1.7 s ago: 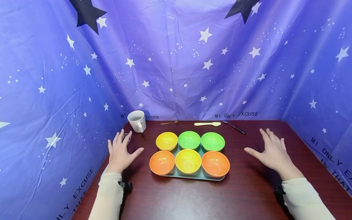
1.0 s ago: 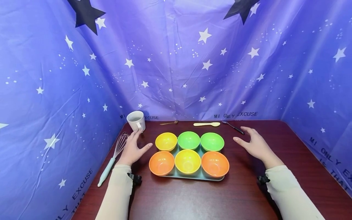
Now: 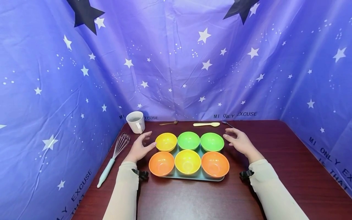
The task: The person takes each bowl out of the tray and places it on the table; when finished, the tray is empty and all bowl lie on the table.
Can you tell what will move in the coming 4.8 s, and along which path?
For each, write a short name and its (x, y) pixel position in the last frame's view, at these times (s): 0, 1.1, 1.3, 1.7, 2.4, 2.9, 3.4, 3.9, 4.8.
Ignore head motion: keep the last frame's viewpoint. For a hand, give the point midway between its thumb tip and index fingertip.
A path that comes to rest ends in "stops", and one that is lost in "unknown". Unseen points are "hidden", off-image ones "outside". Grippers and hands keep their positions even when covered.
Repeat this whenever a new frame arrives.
green bowl: (212, 142) (212, 142) (212, 142) (212, 141) (225, 136) (229, 140) stops
right hand: (228, 133) (222, 137) (222, 138) (224, 137) (238, 133) (241, 137) (241, 139) (241, 139) (243, 131)

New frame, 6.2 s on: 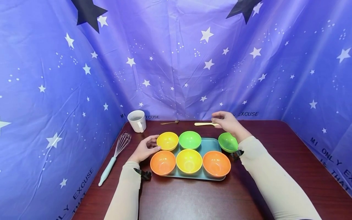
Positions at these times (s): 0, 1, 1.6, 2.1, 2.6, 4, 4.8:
green bowl: (190, 141) (190, 141) (190, 140) (191, 141) (192, 136) (220, 124) (244, 120)
right hand: (215, 118) (200, 130) (199, 136) (199, 136) (201, 132) (233, 121) (257, 117)

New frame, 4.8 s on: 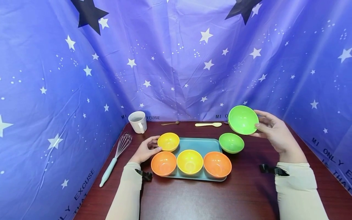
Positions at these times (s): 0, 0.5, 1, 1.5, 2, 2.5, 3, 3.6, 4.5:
green bowl: (243, 120) (251, 123) (257, 128) (258, 135) (259, 141) (258, 144) stops
right hand: (257, 118) (265, 121) (272, 128) (272, 134) (272, 140) (271, 143) (269, 143) (270, 142) (275, 127)

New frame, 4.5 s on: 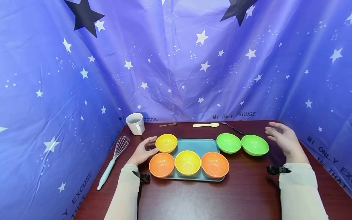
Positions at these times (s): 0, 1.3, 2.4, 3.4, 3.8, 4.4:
left hand: (160, 144) (155, 159) (158, 166) stops
right hand: (271, 126) (233, 117) (205, 118) (182, 131) (176, 131) (175, 136)

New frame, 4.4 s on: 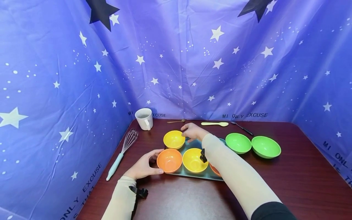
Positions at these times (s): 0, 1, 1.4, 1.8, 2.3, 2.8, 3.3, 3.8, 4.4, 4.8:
yellow bowl: (174, 139) (175, 138) (176, 134) (179, 130) (186, 126) (198, 124) (212, 126) (231, 127) (252, 131) (266, 133)
right hand: (184, 133) (185, 134) (186, 130) (188, 126) (196, 121) (209, 120) (224, 122) (244, 124) (266, 130) (281, 133)

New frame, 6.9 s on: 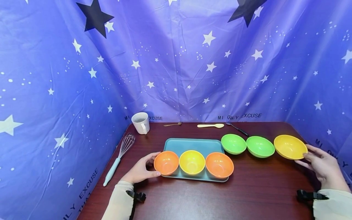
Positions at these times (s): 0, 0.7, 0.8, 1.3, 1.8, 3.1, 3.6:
right hand: (310, 149) (313, 152) (312, 152) (312, 152) (316, 147) (266, 136) (243, 144)

